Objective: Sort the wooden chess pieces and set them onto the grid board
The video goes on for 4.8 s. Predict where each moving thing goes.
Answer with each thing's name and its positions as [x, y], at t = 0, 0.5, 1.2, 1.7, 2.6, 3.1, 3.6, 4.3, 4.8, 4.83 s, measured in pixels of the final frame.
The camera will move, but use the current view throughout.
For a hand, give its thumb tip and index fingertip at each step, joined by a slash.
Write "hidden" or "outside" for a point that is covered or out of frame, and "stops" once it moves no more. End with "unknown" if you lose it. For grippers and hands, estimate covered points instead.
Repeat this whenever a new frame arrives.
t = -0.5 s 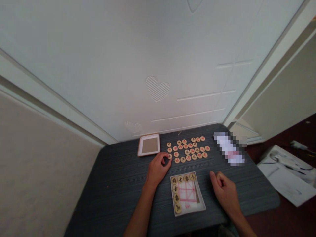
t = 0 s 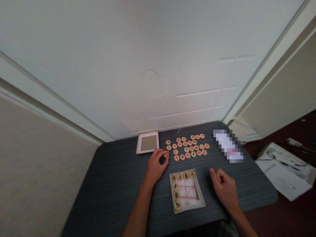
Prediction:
round wooden chess piece with black character: [166, 155] [169, 159] [186, 195] hidden hidden hidden [186, 205] stops
left hand: [167, 158]/[169, 153] [170, 162]/[169, 159] [187, 197]/[188, 195] [189, 206]/[191, 204] [176, 199]/[175, 198] [175, 198]/[174, 199] [176, 192]/[172, 195] [175, 188]/[172, 192] [184, 207]/[188, 206] [185, 208]/[189, 205]
right hand: [212, 172]/[220, 186] [211, 171]/[220, 185] [211, 173]/[219, 186] [211, 173]/[219, 186] [187, 204]/[186, 204] [186, 204]/[186, 203] [187, 199]/[182, 197] [190, 196]/[185, 195] [214, 178]/[210, 175] [213, 179]/[210, 175]

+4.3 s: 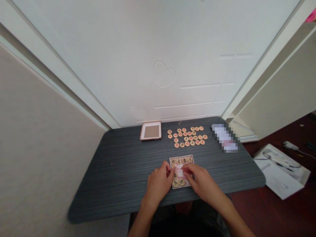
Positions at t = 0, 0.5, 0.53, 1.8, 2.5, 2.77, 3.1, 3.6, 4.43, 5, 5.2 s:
round wooden chess piece with black character: [169, 132] [169, 132] [169, 132] hidden [169, 131] [169, 127] [172, 128] [173, 137] [170, 144] stops
left hand: [173, 169]/[170, 173] [181, 181]/[184, 181] [182, 182]/[185, 181] [171, 131]/[173, 129] [169, 132]/[171, 131] [170, 129]/[172, 127] [173, 132]/[174, 128] [175, 138]/[173, 138] [177, 131]/[176, 129] stops
right hand: [186, 174]/[182, 173] [208, 162]/[206, 160] [208, 162]/[206, 161] [206, 164]/[203, 164] stops

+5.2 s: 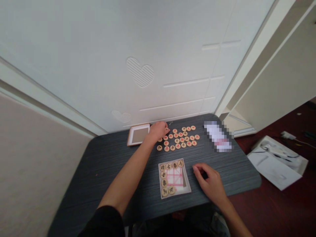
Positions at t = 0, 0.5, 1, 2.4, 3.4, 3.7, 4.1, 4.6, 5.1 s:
round wooden chess piece with black character: [168, 131] [171, 140] [178, 173] [178, 189] stops
left hand: [169, 130]/[167, 130] [173, 142]/[173, 139] [176, 174]/[178, 173] [170, 198]/[172, 190] [170, 198]/[173, 189] [170, 198]/[173, 189] [171, 199]/[173, 189] [171, 198]/[172, 185] [172, 197]/[175, 188]
right hand: [196, 169]/[194, 170] [196, 170]/[194, 169] [178, 177]/[179, 171] [179, 185]/[180, 188] [179, 184]/[178, 186] [180, 185]/[179, 188] [180, 186]/[178, 188] [182, 184]/[180, 184] [183, 188]/[180, 189]

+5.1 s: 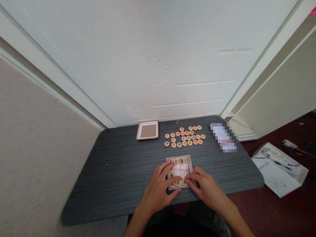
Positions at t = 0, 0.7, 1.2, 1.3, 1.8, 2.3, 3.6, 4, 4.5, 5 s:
round wooden chess piece with black character: [184, 138] [184, 138] [184, 138] [184, 138] [184, 138] [184, 138] [184, 138] [179, 133] [183, 157] [186, 165]
left hand: [178, 189]/[181, 180] [170, 166]/[173, 155] [187, 129]/[190, 124] [189, 127]/[190, 125] [191, 127]/[191, 126] [191, 126]/[190, 126] [182, 140]/[184, 139] [182, 137]/[184, 134] [184, 159]/[184, 155] [186, 167]/[189, 166]
right hand: [189, 181]/[186, 182] [202, 167]/[197, 165] [207, 163]/[204, 161] stops

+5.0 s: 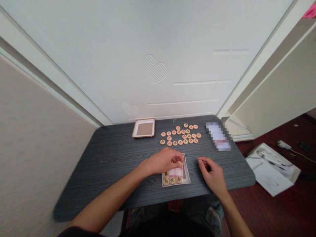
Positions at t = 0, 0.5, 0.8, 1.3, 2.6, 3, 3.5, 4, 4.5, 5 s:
left hand: [180, 166]/[183, 165] [181, 169]/[184, 169] [178, 168]/[181, 163] [179, 168]/[180, 166] [177, 162]/[178, 156] [177, 161]/[178, 155] [178, 162]/[180, 156] [178, 162]/[180, 156] [178, 162]/[180, 156] [178, 145]/[177, 146]
right hand: [201, 162]/[198, 160] [201, 162]/[198, 161] [201, 162]/[198, 160] [201, 162]/[198, 160] [199, 162]/[196, 161] [199, 163]/[196, 161] [186, 164]/[186, 155] [186, 165]/[186, 157] [187, 165]/[186, 158] [192, 162]/[189, 160]

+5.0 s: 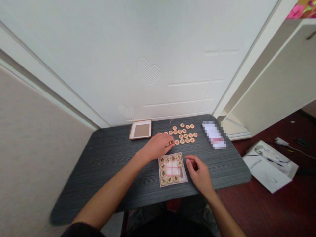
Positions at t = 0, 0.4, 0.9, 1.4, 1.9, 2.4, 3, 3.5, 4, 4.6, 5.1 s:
round wooden chess piece with black character: [182, 125] [182, 125] [182, 125] [182, 125] [182, 125] [182, 125] [182, 125] [180, 122] [155, 147] stops
left hand: [174, 145]/[173, 146] [177, 132]/[179, 132] [182, 129]/[183, 130] [185, 131]/[184, 132] [182, 129]/[183, 129] [179, 124]/[183, 123] [183, 126]/[183, 126] [180, 124]/[180, 123] [155, 150]/[156, 146] [157, 151]/[156, 149] [155, 150]/[157, 149]
right hand: [188, 162]/[185, 159] [190, 161]/[187, 160] [191, 161]/[187, 160] [191, 161]/[187, 160] [190, 161]/[187, 160] [190, 161]/[187, 161] [190, 161]/[187, 161] [190, 161]/[187, 161] [190, 162]/[188, 161] [193, 149]/[192, 146] [185, 137]/[185, 138]

